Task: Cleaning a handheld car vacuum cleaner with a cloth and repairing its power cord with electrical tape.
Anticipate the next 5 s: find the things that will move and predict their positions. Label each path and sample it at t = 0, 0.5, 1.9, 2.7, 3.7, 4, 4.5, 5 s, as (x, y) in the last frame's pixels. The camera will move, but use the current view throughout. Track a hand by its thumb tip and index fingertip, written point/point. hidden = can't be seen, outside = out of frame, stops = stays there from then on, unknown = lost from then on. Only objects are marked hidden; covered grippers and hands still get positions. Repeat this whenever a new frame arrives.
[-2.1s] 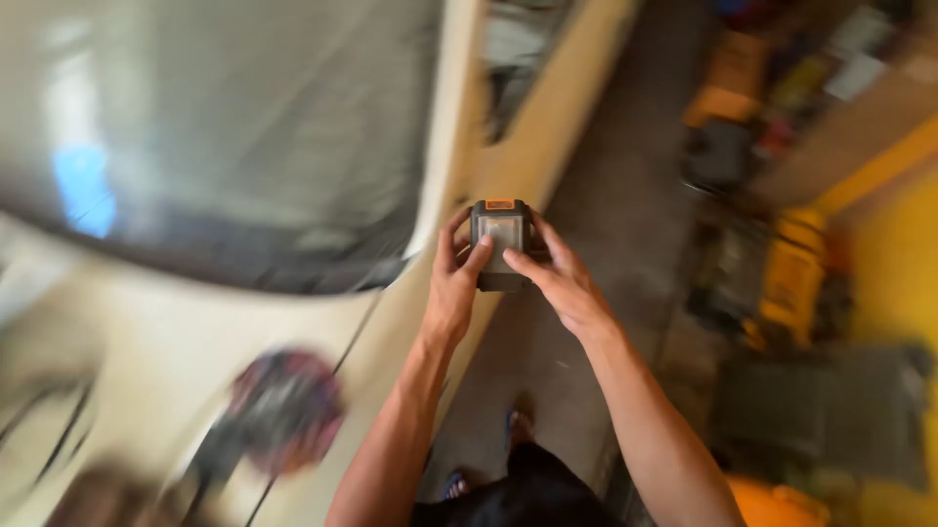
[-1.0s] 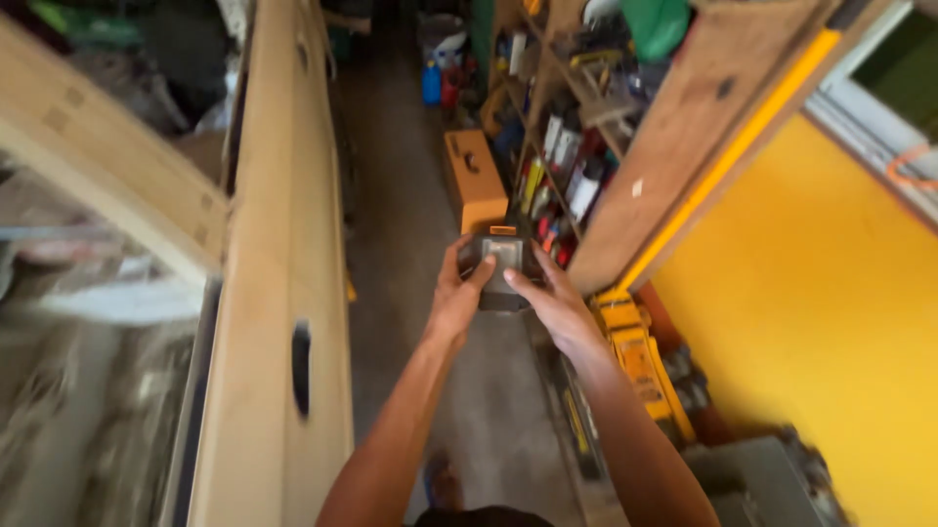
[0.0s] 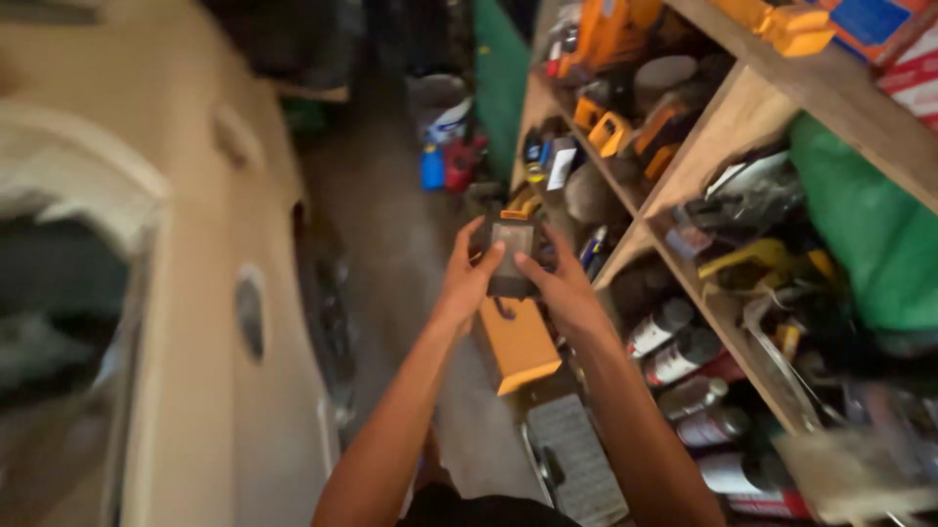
black and orange battery pack: (511, 253) (435, 98) (491, 61) (512, 71) (517, 77) (504, 50) (534, 81) (534, 73)
left hand: (501, 245)/(485, 218) (425, 88)/(424, 80) (500, 73)/(510, 82) (522, 84)/(529, 95) (523, 90)/(522, 101) (509, 64)/(521, 79) (547, 103)/(535, 110) (525, 92)/(527, 77)
right hand: (519, 258)/(540, 226) (436, 90)/(463, 81) (506, 105)/(516, 95) (520, 96)/(528, 89) (527, 106)/(529, 104) (547, 94)/(549, 104) (550, 101)/(550, 109) (555, 122)/(554, 133)

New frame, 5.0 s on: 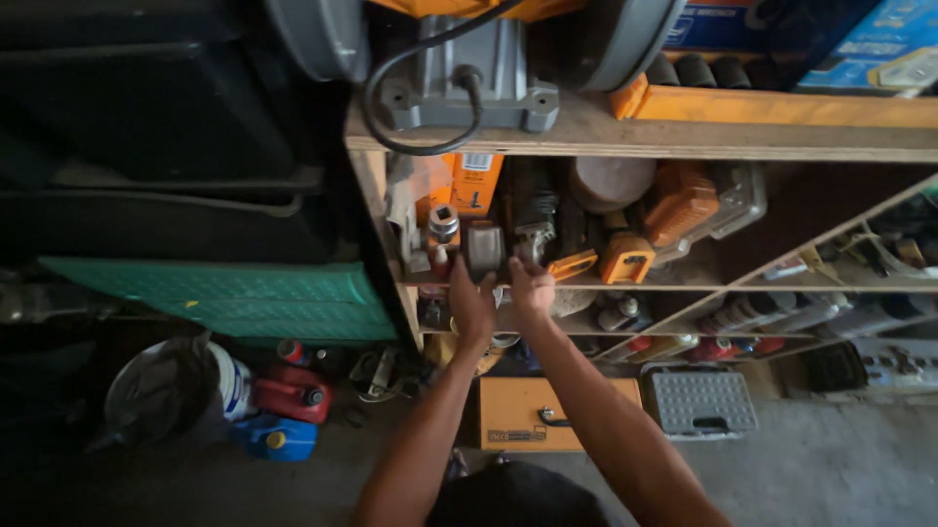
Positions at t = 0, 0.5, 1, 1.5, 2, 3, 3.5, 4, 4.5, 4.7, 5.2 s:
black and orange battery pack: (485, 249) (514, 245) hidden hidden hidden hidden hidden hidden hidden hidden hidden
left hand: (490, 274)/(459, 253) (631, 298)/(634, 253) (798, 482)/(834, 439) outside outside outside outside outside outside outside outside
right hand: (513, 259)/(511, 266) (669, 326)/(696, 300) outside outside outside outside outside outside outside outside outside

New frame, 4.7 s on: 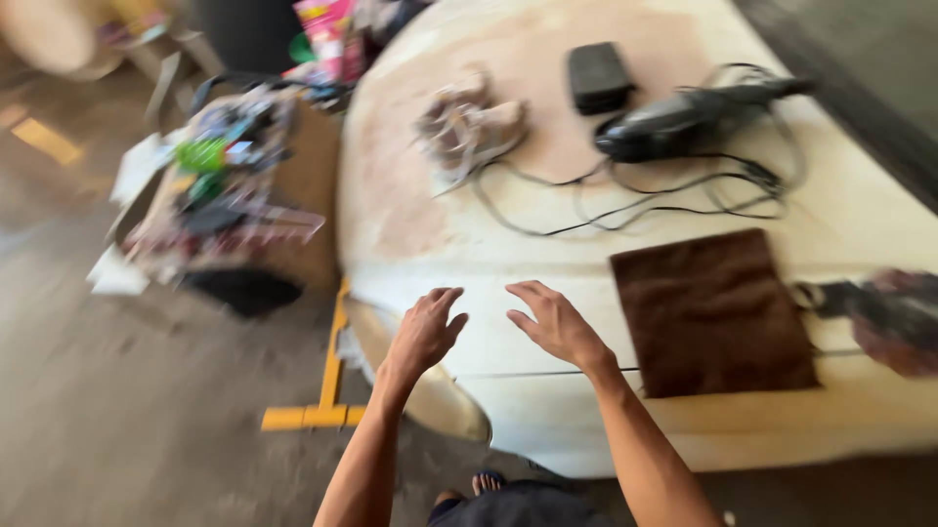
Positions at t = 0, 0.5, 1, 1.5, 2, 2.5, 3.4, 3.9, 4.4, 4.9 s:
handheld car vacuum cleaner: (682, 122) (682, 122) (675, 113) (678, 110) (637, 171) (603, 211) (576, 197) (609, 170) (641, 151) (645, 130)
brown cloth: (711, 312) (711, 312) (711, 312) (678, 300) (651, 235) (674, 243) (658, 167) (638, 153) (683, 165) (653, 215)
left hand: (464, 317)/(460, 290) (597, 184)/(596, 135) (656, 166)/(648, 101) (645, 161)/(645, 97) (612, 200)/(605, 179) (552, 207)/(560, 200) (530, 188)/(545, 162) (561, 183)/(576, 163) (569, 190)/(573, 176) (572, 186)/(572, 186)
right hand: (510, 314)/(511, 287) (592, 278)/(605, 264) (661, 219)/(686, 207) (693, 276)/(709, 260) (680, 208)/(695, 225) (681, 226)/(707, 222) (598, 149)/(621, 118) (667, 140)/(680, 109) (696, 127)/(725, 112) (704, 156)/(638, 128)

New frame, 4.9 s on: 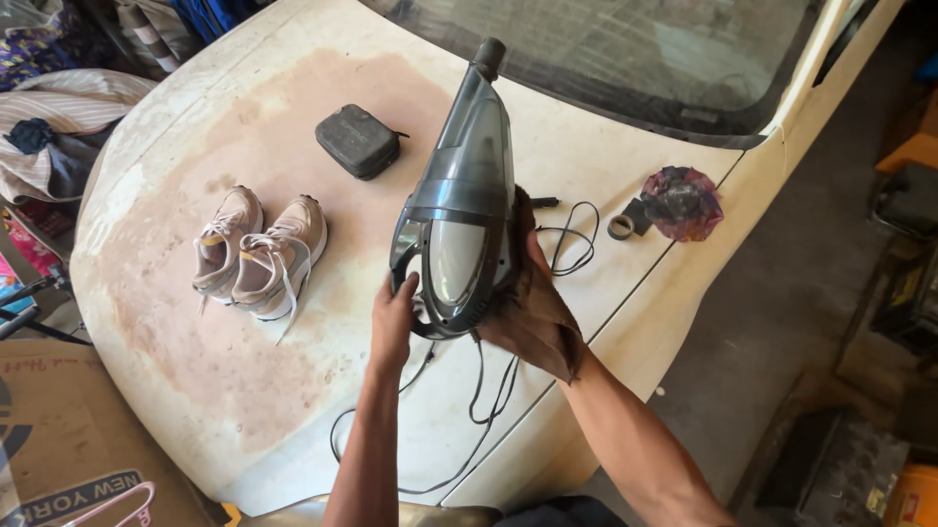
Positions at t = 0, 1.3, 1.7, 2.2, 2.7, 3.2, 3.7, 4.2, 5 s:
handheld car vacuum cleaner: (457, 212) (464, 275) (425, 252) (423, 257) (390, 224) (391, 227) (399, 248) (430, 231) (447, 263)
brown cloth: (531, 300) (485, 230) (451, 301) (517, 311) (468, 251) (455, 277) (508, 288) (489, 303) (475, 321)
left hand: (417, 276)/(415, 274) (441, 287)/(438, 262) (395, 278)/(410, 264) (386, 282)/(412, 266) (402, 271)/(388, 246) (404, 278)/(391, 260) (398, 281)/(400, 260) (409, 246)/(422, 231) (439, 319)/(436, 289)
right hand: (527, 223)/(457, 223) (445, 177)/(466, 168) (483, 301)/(464, 264) (495, 295)/(483, 272) (458, 281)/(458, 225) (416, 332)/(412, 290) (472, 239)/(478, 238) (497, 333)/(498, 317) (460, 281)/(441, 263)

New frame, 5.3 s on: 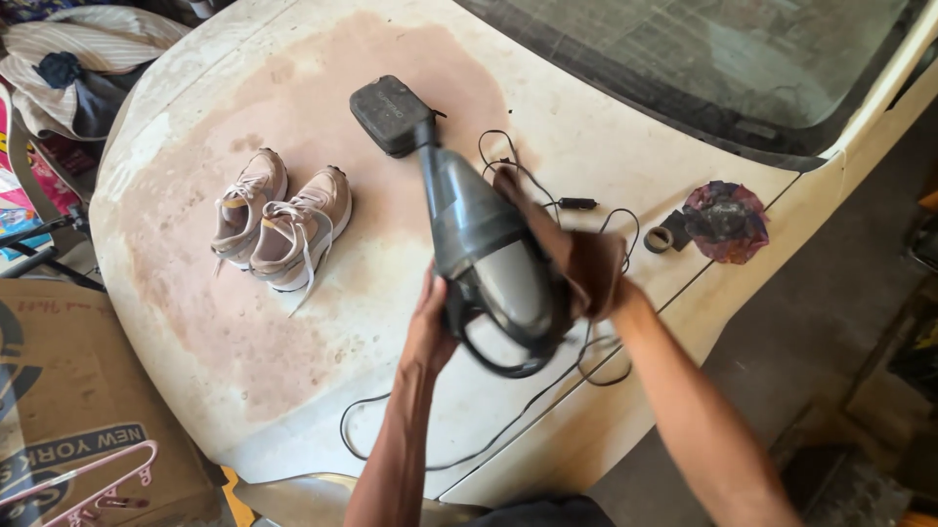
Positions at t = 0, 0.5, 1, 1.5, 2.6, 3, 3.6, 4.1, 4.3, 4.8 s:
handheld car vacuum cleaner: (488, 249) (499, 270) (471, 262) (440, 269) (381, 207) (401, 240) (397, 225) (365, 243) (363, 246) (368, 254)
brown cloth: (572, 249) (538, 231) (526, 308) (578, 213) (587, 179) (590, 156) (640, 183) stops
black power cord: (594, 351) (594, 351) (594, 351) (594, 351) (534, 268) (531, 268) (531, 281) (535, 281) (543, 279) (522, 260)
left hand: (448, 286)/(445, 253) (485, 314)/(458, 256) (451, 299)/(439, 284) (409, 286)/(407, 286) (348, 240)/(354, 241) (368, 261)/(370, 264) (363, 245)/(367, 255) (332, 266)/(341, 274) (331, 266)/(336, 273) (332, 282)/(337, 281)
right hand: (560, 195)/(569, 179) (528, 196)/(527, 180) (523, 280)/(518, 259) (602, 185)/(591, 198) (516, 286)/(512, 268) (603, 177)/(597, 156) (515, 322)/(515, 320) (567, 301)/(560, 271) (554, 293)/(547, 277) (470, 256)/(446, 239)

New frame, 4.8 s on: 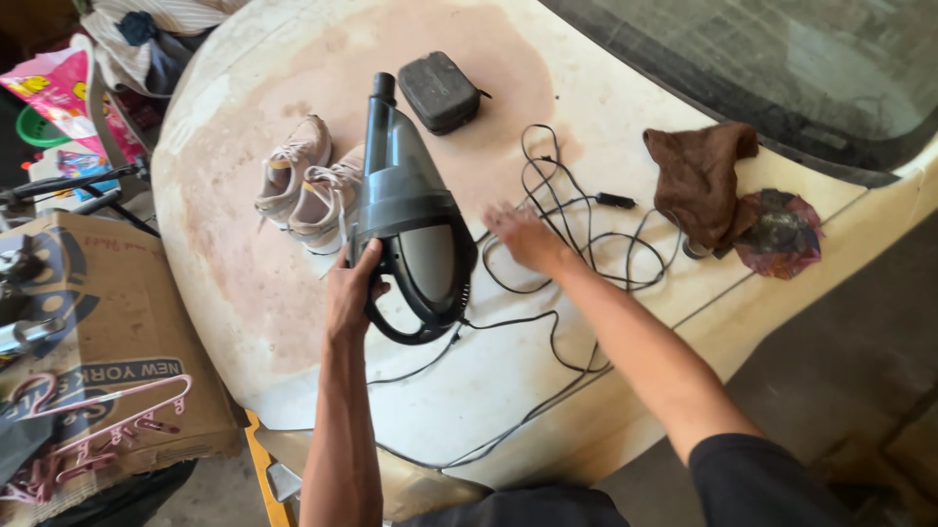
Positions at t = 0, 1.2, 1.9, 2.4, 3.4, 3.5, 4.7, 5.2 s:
handheld car vacuum cleaner: (413, 220) (441, 241) (439, 247) (422, 251) (462, 260) stops
black power cord: (564, 249) (637, 234) (612, 291) (586, 298) (619, 292) (630, 294) (609, 312) (625, 304)
roll of black electrical tape: (695, 249) (695, 249) (695, 249) (695, 249) (695, 249) (695, 249) (695, 249) (682, 268)
left hand: (375, 243)/(379, 244) (411, 250)/(417, 255) (406, 254)/(410, 264) (395, 279)/(384, 272) (542, 288)/(543, 270) (557, 297)/(557, 286) (569, 322)/(567, 318) (597, 337)/(592, 333)
right hand: (512, 237)/(490, 217) (721, 150)/(728, 147) (559, 350)/(550, 333) (572, 352)/(559, 329) (644, 332)/(629, 323) (674, 311)/(660, 307) (654, 325)/(642, 329) (693, 280)/(696, 269)

